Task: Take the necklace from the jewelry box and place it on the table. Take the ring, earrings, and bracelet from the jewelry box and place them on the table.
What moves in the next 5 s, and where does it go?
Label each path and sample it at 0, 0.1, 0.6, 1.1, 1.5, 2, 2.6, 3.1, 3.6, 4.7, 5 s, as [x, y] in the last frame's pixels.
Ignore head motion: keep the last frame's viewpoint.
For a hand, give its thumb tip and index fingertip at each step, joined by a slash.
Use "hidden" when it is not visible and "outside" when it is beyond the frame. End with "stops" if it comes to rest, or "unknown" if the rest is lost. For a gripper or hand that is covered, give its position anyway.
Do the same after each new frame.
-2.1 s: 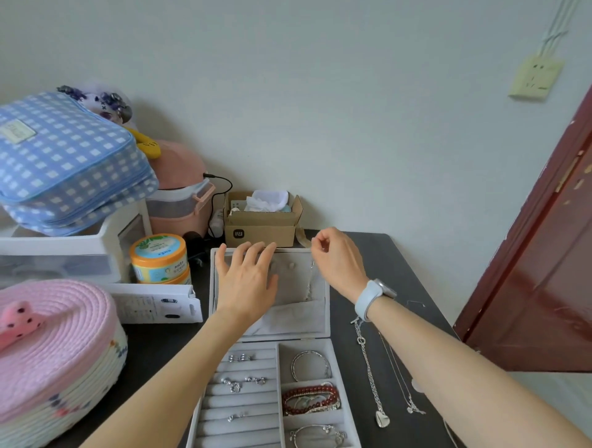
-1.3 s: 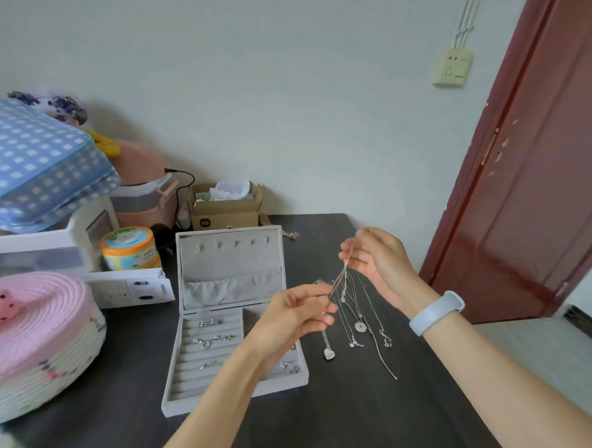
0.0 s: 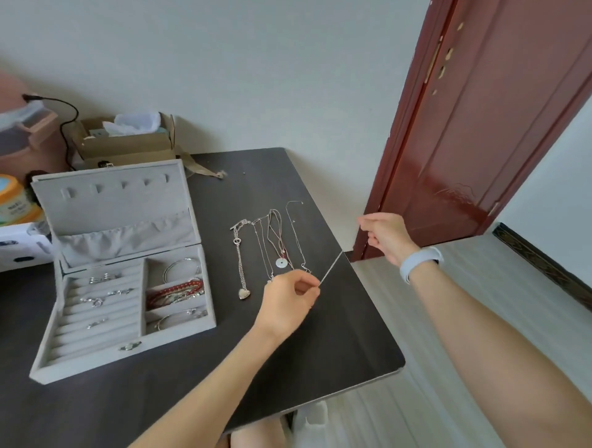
thin silver necklace with round pendant: [333, 265] [338, 261] [313, 245] stops
small silver hoop earring: [92, 279] [92, 279] [92, 279] [92, 279] [92, 279] [92, 279] [92, 279] [75, 286] [52, 296] [100, 376] [100, 376]
small silver hoop earring: [106, 276] [106, 276] [106, 276] [106, 276] [106, 276] [106, 276] [105, 277] [121, 285] [138, 318] [126, 376] [126, 376]
left hand: [313, 289]/[322, 287] [325, 289]/[335, 280] [321, 284]/[329, 283] [323, 295]/[314, 278] [299, 303]/[289, 288] [109, 339]/[111, 318] [29, 361]/[39, 325] [81, 289]/[85, 266] [68, 287]/[74, 279] [64, 383]/[63, 357] [70, 311]/[74, 291]
right hand: [360, 224]/[356, 221] [352, 213]/[344, 211] [307, 208]/[298, 208] [314, 212]/[309, 199] [322, 250]/[324, 229] [200, 292]/[191, 278] [104, 268]/[109, 265] [122, 289]/[123, 285] [135, 322]/[142, 311] [120, 366]/[126, 341] [121, 300]/[123, 295]

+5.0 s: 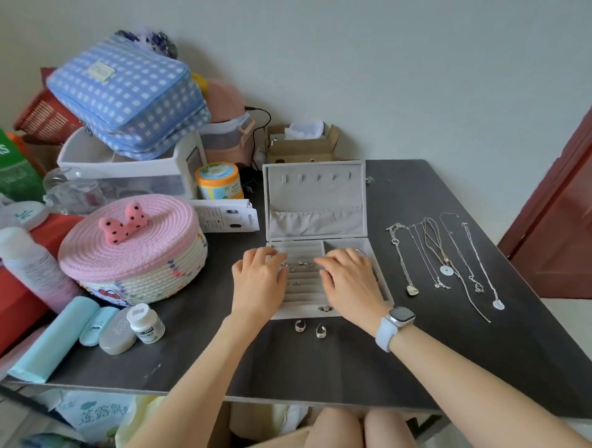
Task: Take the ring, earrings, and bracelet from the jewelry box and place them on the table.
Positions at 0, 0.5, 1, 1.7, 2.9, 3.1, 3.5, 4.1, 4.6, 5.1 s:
silver dangling gem earring: [286, 267] [282, 283] [278, 305] [362, 369] [351, 352] [351, 341] [350, 333] stops
silver dangling gem earring: [303, 263] [297, 263] [338, 295] [382, 368] [368, 337] [365, 335] [358, 334] stops
tiny silver stud earring: [291, 283] [291, 283] [291, 283] [291, 283] [291, 283] [291, 283] [291, 283] [291, 283] [282, 289] [269, 330]
tiny silver stud earring: [300, 282] [300, 282] [300, 282] [300, 282] [300, 282] [300, 282] [300, 282] [298, 281] [310, 284] [276, 330]
left hand: [280, 268]/[282, 254] [281, 257]/[284, 257] [297, 298]/[311, 294] [351, 352]/[364, 363] [348, 362]/[346, 342] [352, 358]/[342, 336] [304, 308]/[307, 300] [284, 286]/[291, 281] [281, 288]/[285, 287] [266, 323]/[269, 319]
right hand: [323, 268]/[316, 266] [297, 256]/[296, 255] [338, 287]/[336, 290] [384, 350]/[379, 356] [391, 346]/[370, 332] [385, 349]/[365, 329] [365, 313]/[349, 306] [297, 276]/[295, 275] [312, 280]/[309, 282] [279, 336]/[279, 337]

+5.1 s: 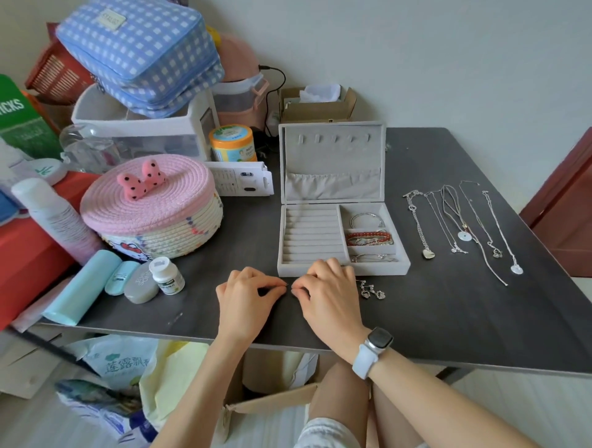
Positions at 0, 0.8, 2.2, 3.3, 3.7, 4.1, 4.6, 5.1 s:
pair of large thin silver hoops: [366, 222] [366, 222] [420, 289] [428, 293] stops
red bead bracelet: [368, 237] [368, 237] [368, 237] [368, 237] [368, 237] [366, 237] [382, 222] [482, 260]
left hand: [282, 280]/[285, 277] [323, 242]/[323, 223] [398, 278]/[403, 256] [419, 316]/[406, 310] [372, 251]/[361, 241] [352, 236]/[338, 217] stops
right hand: [295, 293]/[295, 294] [368, 230]/[363, 231] [425, 269]/[424, 271] [443, 274]/[436, 278] [442, 242]/[435, 230] [380, 222]/[386, 224] [389, 205]/[391, 204] [483, 236]/[465, 236]

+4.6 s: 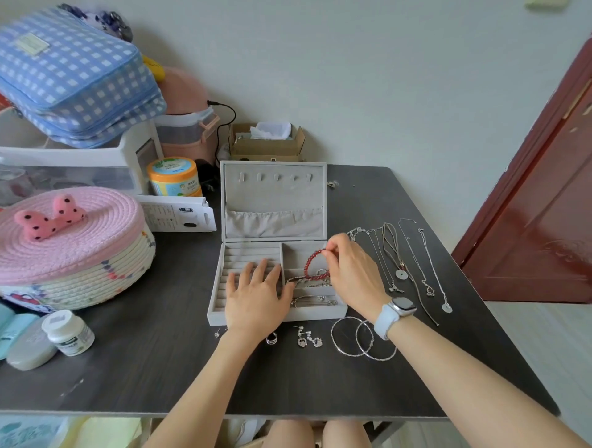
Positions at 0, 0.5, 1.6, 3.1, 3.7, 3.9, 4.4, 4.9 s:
red bead bracelet: [317, 264] [405, 303] hidden [430, 338] stops
thick textured silver bangle: [308, 280] [308, 280] [306, 281] [468, 339] stops
slim curved silver bracelet: [313, 299] [313, 299] [313, 299] [313, 299] [313, 299] [309, 299] [309, 298] [323, 281]
left hand: [290, 278]/[279, 258] [287, 279]/[279, 258] [292, 297]/[281, 287] [435, 394]/[417, 361] [289, 309]/[278, 295] [288, 308]/[276, 295] [287, 306]/[277, 294] [288, 308]/[281, 293]
right hand: [326, 246]/[329, 245] [410, 279]/[394, 279] [323, 274]/[316, 275] [472, 357]/[464, 338] [333, 289]/[331, 289] [320, 291]/[323, 290] [319, 288]/[322, 294] [326, 260]/[327, 266]

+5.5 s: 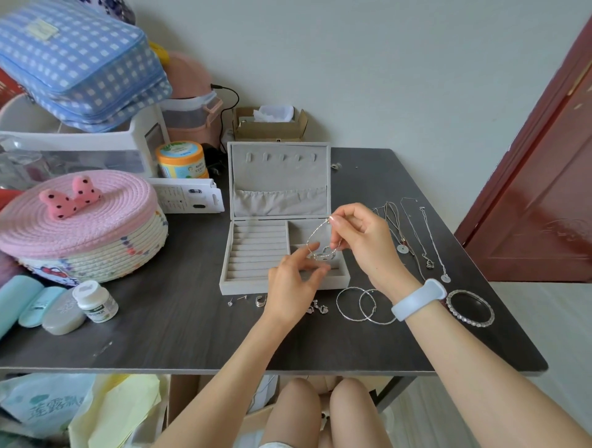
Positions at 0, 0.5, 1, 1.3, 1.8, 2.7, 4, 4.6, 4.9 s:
slim curved silver bracelet: [321, 237] [350, 252] [208, 332] [193, 335] stops
fine silver chain bracelet: hidden [289, 266] [258, 284] [239, 295] [204, 316] [275, 310] [261, 334] [263, 328] [262, 329]
left hand: [325, 266]/[319, 241] [284, 238]/[298, 237] [182, 306]/[193, 303] [184, 326]/[186, 318] [183, 317]/[182, 315] [275, 301]/[279, 303] [228, 333]/[255, 336] [247, 315]/[250, 315] [257, 328]/[253, 307]
right hand: [331, 216]/[330, 221] [356, 229]/[356, 233] [216, 306]/[216, 313] [197, 303]/[197, 307] [220, 309]/[208, 300] [271, 314]/[270, 306] [285, 321]/[268, 323] [268, 317]/[270, 316] [271, 319]/[268, 311]

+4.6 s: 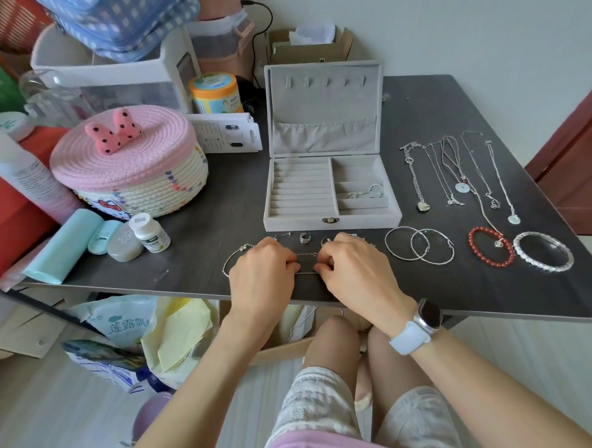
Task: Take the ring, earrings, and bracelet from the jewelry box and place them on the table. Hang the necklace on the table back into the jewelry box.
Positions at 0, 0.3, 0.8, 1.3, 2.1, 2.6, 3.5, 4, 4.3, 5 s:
silver necklace with heart pendant: [414, 179] [414, 179] [414, 179] [414, 179] [415, 193] [397, 90] [303, 55] [308, 99] [291, 97] [288, 96]
left hand: [293, 250]/[294, 251] [303, 263]/[297, 244] [298, 268]/[295, 237] [338, 199]/[337, 181] [362, 176]/[348, 161] [338, 159]/[331, 145] [296, 144]/[298, 138] [295, 146]/[297, 139] [297, 160]/[298, 140] [296, 152]/[297, 142]
right hand: [315, 252]/[315, 252] [317, 255]/[314, 247] [316, 268]/[309, 248] [398, 195]/[387, 193] [414, 154]/[412, 160] [414, 43]/[411, 45] outside [300, 68]/[294, 71] [281, 64]/[274, 66] [298, 77]/[300, 87]

